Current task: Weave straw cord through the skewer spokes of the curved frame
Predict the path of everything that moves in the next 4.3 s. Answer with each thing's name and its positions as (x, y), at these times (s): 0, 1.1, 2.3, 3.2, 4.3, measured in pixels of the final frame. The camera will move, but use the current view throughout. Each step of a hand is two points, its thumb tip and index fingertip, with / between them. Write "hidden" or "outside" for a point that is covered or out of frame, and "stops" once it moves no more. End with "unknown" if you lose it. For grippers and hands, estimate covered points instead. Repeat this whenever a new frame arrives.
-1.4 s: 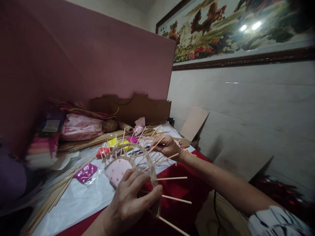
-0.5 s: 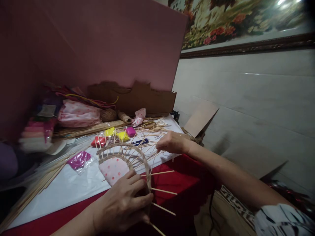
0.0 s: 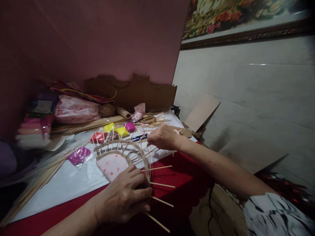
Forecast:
curved skewer frame with polka-dot fabric center: (129, 159) (126, 158) (125, 161) (129, 165) (127, 168)
thin straw cord: (147, 145) (142, 145) (141, 148) (138, 144) (136, 145)
left hand: (150, 207)/(154, 196) (151, 198)/(155, 190) (144, 179)/(152, 182) (132, 154)/(136, 153) (131, 157)/(134, 159)
right hand: (148, 142)/(151, 143) (143, 145)/(145, 144) (143, 146)/(144, 145) (140, 145)/(142, 145) (137, 147)/(141, 146)

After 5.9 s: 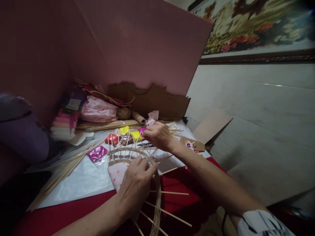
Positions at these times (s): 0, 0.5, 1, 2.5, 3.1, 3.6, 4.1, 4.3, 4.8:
curved skewer frame with polka-dot fabric center: (140, 172) (140, 171) (140, 172) (157, 138) (155, 128) (156, 176) (156, 177) (154, 174) (164, 158)
thin straw cord: (144, 141) (143, 140) (142, 142) (132, 133) (123, 105) (138, 157) (137, 156) (135, 153) (120, 136)
left hand: (152, 171)/(157, 168) (152, 168)/(154, 169) (154, 169)/(154, 172) (135, 126)/(137, 124) (132, 119)/(134, 114) (141, 159)/(140, 155) (138, 161)/(140, 153) (133, 156)/(135, 147) (96, 137)/(89, 140)
right hand: (141, 138)/(147, 137) (140, 137)/(145, 136) (138, 140)/(143, 137) (157, 149)/(158, 141) (175, 111)/(171, 112) (147, 162)/(145, 159) (146, 161)/(139, 157) (145, 160)/(138, 158) (155, 144)/(148, 143)

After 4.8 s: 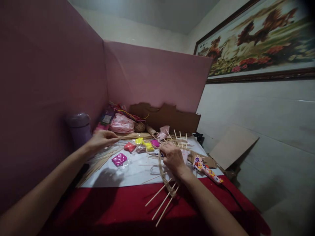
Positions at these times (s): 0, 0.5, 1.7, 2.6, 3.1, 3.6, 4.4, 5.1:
curved skewer frame with polka-dot fabric center: (171, 165) (176, 164) (167, 168) (168, 166) (167, 165) (168, 165) (167, 167) (166, 169)
thin straw cord: (138, 142) hidden (149, 161) (143, 157) (146, 153) (145, 155) (149, 160) (143, 162)
right hand: (165, 152)/(158, 151) (172, 151)/(166, 149) (163, 157)/(156, 152) (166, 157)/(161, 157) (166, 157)/(159, 156) (166, 156)/(161, 156) (162, 156)/(157, 150) (162, 157)/(156, 152)

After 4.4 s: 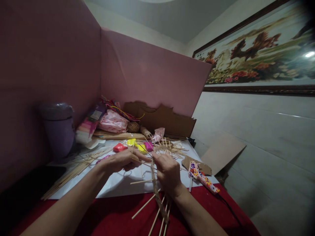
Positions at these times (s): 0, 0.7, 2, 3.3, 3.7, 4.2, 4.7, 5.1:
curved skewer frame with polka-dot fabric center: (161, 174) (161, 177) (159, 174) (155, 170) (153, 171) (154, 169) stops
thin straw cord: (142, 165) (135, 168) (138, 162) (145, 158) (143, 158) (143, 157) (142, 153) (133, 155)
left hand: (141, 165)/(151, 162) (141, 164)/(150, 163) (140, 156)/(143, 159) (142, 157)/(143, 161) (138, 156)/(140, 160) (138, 156)/(139, 161) (136, 152)/(140, 157) (126, 151)/(128, 154)
right hand: (157, 161)/(151, 154) (157, 163)/(150, 156) (158, 160)/(153, 157) (155, 154)/(153, 152) (152, 154)/(153, 156) (150, 161)/(147, 153) (153, 160)/(145, 152) (156, 158)/(147, 150)

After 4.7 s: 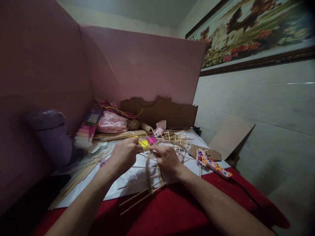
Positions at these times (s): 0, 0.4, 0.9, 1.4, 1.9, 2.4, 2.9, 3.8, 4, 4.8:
curved skewer frame with polka-dot fabric center: (159, 163) (160, 162) (160, 161) (161, 160) (161, 159) (160, 158) (160, 158) (160, 158) (160, 156) (157, 156)
thin straw cord: (144, 149) (135, 153) (141, 162) (151, 159) (148, 151) (150, 151) (151, 150) (150, 149) stops
left hand: (137, 149)/(143, 153) (127, 149)/(130, 152) (138, 162)/(142, 166) (154, 158)/(152, 159) (144, 150)/(147, 152) (145, 152)/(146, 157) (147, 152)/(146, 157) (145, 152)/(145, 157) (144, 151)/(145, 156) (143, 150)/(144, 155)
right hand: (156, 154)/(147, 148) (159, 152)/(149, 145) (159, 152)/(150, 145) (159, 151)/(151, 144) (158, 148)/(152, 142) (157, 148)/(154, 141) (158, 149)/(150, 143) (158, 149)/(152, 147) (157, 147)/(153, 144) (155, 149)/(152, 146)

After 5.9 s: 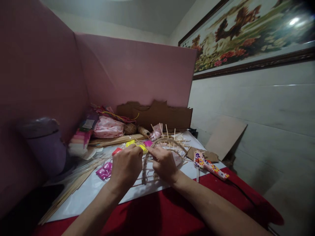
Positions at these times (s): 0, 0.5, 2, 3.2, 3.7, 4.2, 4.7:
curved skewer frame with polka-dot fabric center: (157, 159) (164, 152) (160, 158) (155, 157) stops
thin straw cord: (145, 153) hidden (143, 162) stops
right hand: (155, 157)/(146, 148) (162, 151)/(152, 141) (153, 152)/(150, 150) (153, 153)/(151, 144) (152, 153)/(150, 148) (153, 154)/(149, 151) (149, 162)/(141, 155)

